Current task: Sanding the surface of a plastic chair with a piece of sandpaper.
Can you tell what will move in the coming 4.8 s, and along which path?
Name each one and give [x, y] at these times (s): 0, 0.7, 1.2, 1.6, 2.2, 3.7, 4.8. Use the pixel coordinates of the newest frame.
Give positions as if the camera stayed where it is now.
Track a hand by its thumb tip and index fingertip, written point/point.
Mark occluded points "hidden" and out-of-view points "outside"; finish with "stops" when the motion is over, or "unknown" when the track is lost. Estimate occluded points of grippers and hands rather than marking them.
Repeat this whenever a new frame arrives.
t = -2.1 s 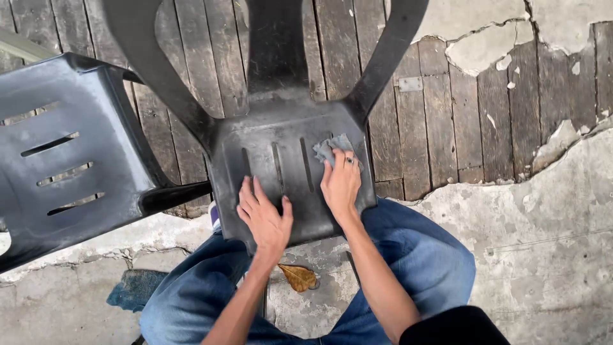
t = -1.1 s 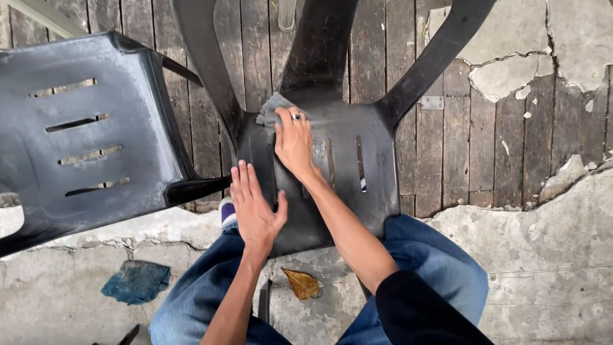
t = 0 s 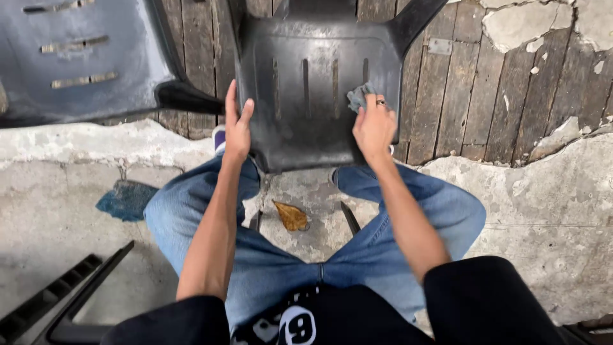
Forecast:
black plastic chair with yellow mark: [319, 67] [315, 65] [310, 67] [307, 59] [288, 39] [294, 152] [336, 246]
crumpled grey sandpaper: [361, 97] [274, 150] [261, 146] [378, 124] [394, 41] [294, 229] [337, 201]
left hand: [249, 101]/[236, 81] [233, 111]/[258, 112] [228, 111]/[250, 111] [235, 103]/[261, 105] [358, 133]/[360, 132] [279, 231]/[299, 228] [269, 342]/[270, 311]
right hand: [363, 108]/[369, 97] [281, 169]/[269, 155] [269, 167]/[241, 151] [371, 132]/[385, 116] [379, 62]/[386, 39] [299, 249]/[292, 227] [340, 210]/[340, 199]

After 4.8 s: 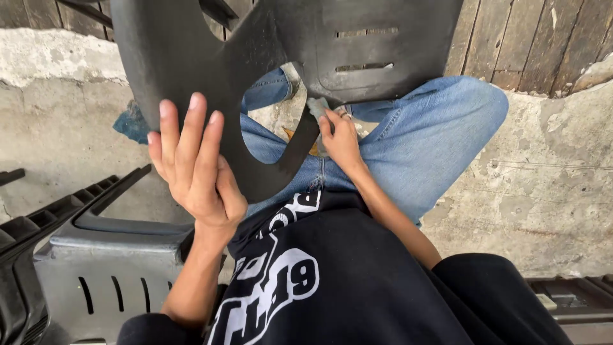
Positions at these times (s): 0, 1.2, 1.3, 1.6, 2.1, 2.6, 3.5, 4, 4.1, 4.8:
black plastic chair with yellow mark: [283, 48] [228, 103] [241, 81] [238, 89] [253, 134] [273, 129] [263, 134] [264, 106] [280, 109] [277, 85]
crumpled grey sandpaper: [319, 108] [228, 232] [218, 182] [223, 196] [181, 40] [204, 26] [229, 189] [216, 143] [248, 33] outside
left hand: [216, 156]/[215, 114] [66, 213]/[145, 118] [60, 205]/[152, 103] [27, 170]/[135, 73] [87, 255]/[169, 106] [182, 227]/[174, 131] [114, 234]/[171, 118] [163, 222]/[179, 120] [180, 213]/[182, 122] [190, 167]/[179, 110]
right hand: [321, 117]/[322, 109] [241, 238]/[214, 233] [227, 207]/[199, 203] [241, 212]/[215, 202] [198, 76]/[172, 31] [214, 48]/outside [236, 215]/[224, 191] [224, 168]/[214, 134] [245, 57]/[254, 16] outside

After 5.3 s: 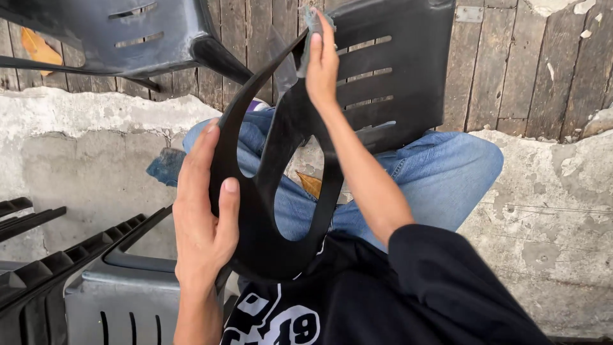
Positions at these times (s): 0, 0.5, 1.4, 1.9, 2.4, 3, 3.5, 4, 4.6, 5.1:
black plastic chair with yellow mark: [297, 125] [303, 121] [306, 91] [305, 107] [311, 119] [308, 114] [416, 91] [303, 134] [253, 167] [281, 183]
crumpled grey sandpaper: [315, 24] [266, 173] [305, 119] [302, 106] [267, 190] [343, 144] [418, 131] [330, 181] [229, 249] [203, 183]
left hand: [230, 176]/[212, 128] [243, 182]/[232, 135] [237, 159]/[243, 109] [238, 155]/[237, 102] [247, 173]/[235, 121] [217, 97]/[193, 106] [378, 74]/[382, 53] [299, 264]/[328, 233] [132, 233]/[129, 197] [166, 226]/[194, 177]
right hand: [325, 41]/[329, 20] [269, 191]/[270, 174] [305, 127]/[306, 119] [314, 117]/[308, 101] [274, 209]/[273, 192] [346, 146]/[347, 130] [427, 143]/[437, 123] [344, 197]/[343, 173] [246, 270]/[232, 258] [215, 210]/[203, 197]

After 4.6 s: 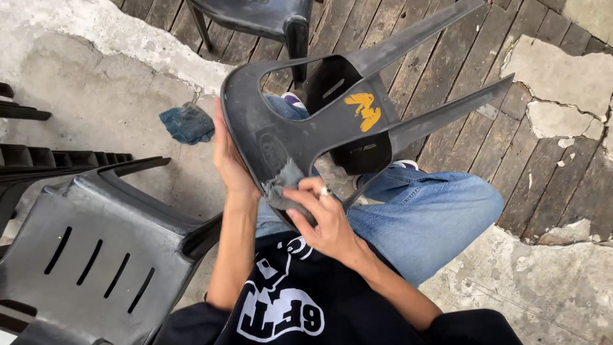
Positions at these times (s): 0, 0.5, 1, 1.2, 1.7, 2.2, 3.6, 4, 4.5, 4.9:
black plastic chair with yellow mark: [345, 120] [386, 135] [426, 147] [449, 145] [456, 129] [441, 110] [433, 116] [439, 141] [456, 148] [392, 140]
crumpled grey sandpaper: [285, 184] [317, 106] [334, 186] [352, 163] [385, 84] [426, 63] [403, 73] [430, 81] [345, 187] [321, 140]
left hand: [214, 125]/[215, 96] [269, 127]/[298, 101] [308, 131]/[341, 94] [330, 144]/[349, 102] [363, 143]/[360, 112] [358, 184]/[358, 126] [383, 81]/[372, 83] [342, 165]/[347, 148] [369, 111]/[369, 83] [283, 81]/[284, 63]
right hand: [291, 210]/[287, 192] [310, 135]/[313, 117] [323, 210]/[330, 196] [346, 191]/[352, 174] [394, 101]/[397, 89] [434, 71]/[432, 58] [418, 85]/[411, 71] [438, 91]/[435, 78] [330, 210]/[344, 201] [312, 163]/[320, 152]

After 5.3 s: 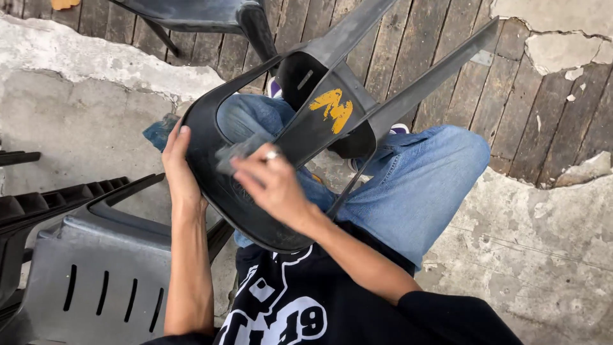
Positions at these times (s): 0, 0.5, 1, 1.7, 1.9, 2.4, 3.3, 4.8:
black plastic chair with yellow mark: [316, 125] [300, 131] [304, 123] [313, 114] [310, 116] [309, 99] [327, 102] [322, 70]
crumpled grey sandpaper: [237, 155] [309, 106] [290, 126] [290, 120] [336, 84] [332, 114] [275, 190] [295, 164]
left hand: [189, 126]/[188, 113] [187, 156]/[149, 126] [245, 159]/[249, 146] [254, 156]/[237, 125] [258, 158]/[246, 127] [229, 163]/[213, 142] [213, 156]/[198, 119] [173, 163]/[219, 80]
right hand: [251, 162]/[251, 148] [308, 121]/[309, 110] [306, 138]/[297, 135] [290, 137]/[287, 132] [339, 92]/[338, 87] [337, 126]/[333, 122] [284, 195]/[270, 176] [302, 185]/[299, 174]

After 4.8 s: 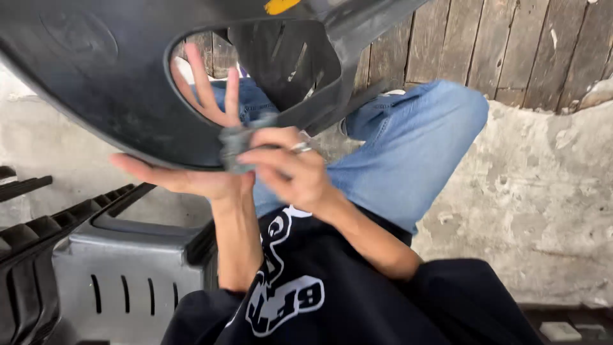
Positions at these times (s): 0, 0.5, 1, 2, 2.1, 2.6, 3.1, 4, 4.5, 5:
black plastic chair with yellow mark: [259, 29] [250, 28] [228, 53] [216, 66] [221, 57] [257, 31] outside outside outside outside
crumpled grey sandpaper: [244, 144] [277, 111] [305, 79] [305, 69] [314, 51] [341, 47] [326, 12] [297, 106] outside outside
left hand: [116, 165]/[141, 65] [129, 170]/[137, 87] [167, 157]/[183, 95] [271, 128]/[260, 87] [274, 138]/[266, 97] [281, 105]/[292, 65] [297, 45]/[289, 4] outside outside outside
right hand: [259, 165]/[248, 155] [289, 125]/[285, 113] [310, 97]/[308, 86] [311, 82]/[307, 68] [321, 70]/[317, 56] [344, 57]/[344, 43] [328, 19]/[328, 6] [299, 114]/[293, 104] [344, 10]/outside [333, 14]/outside

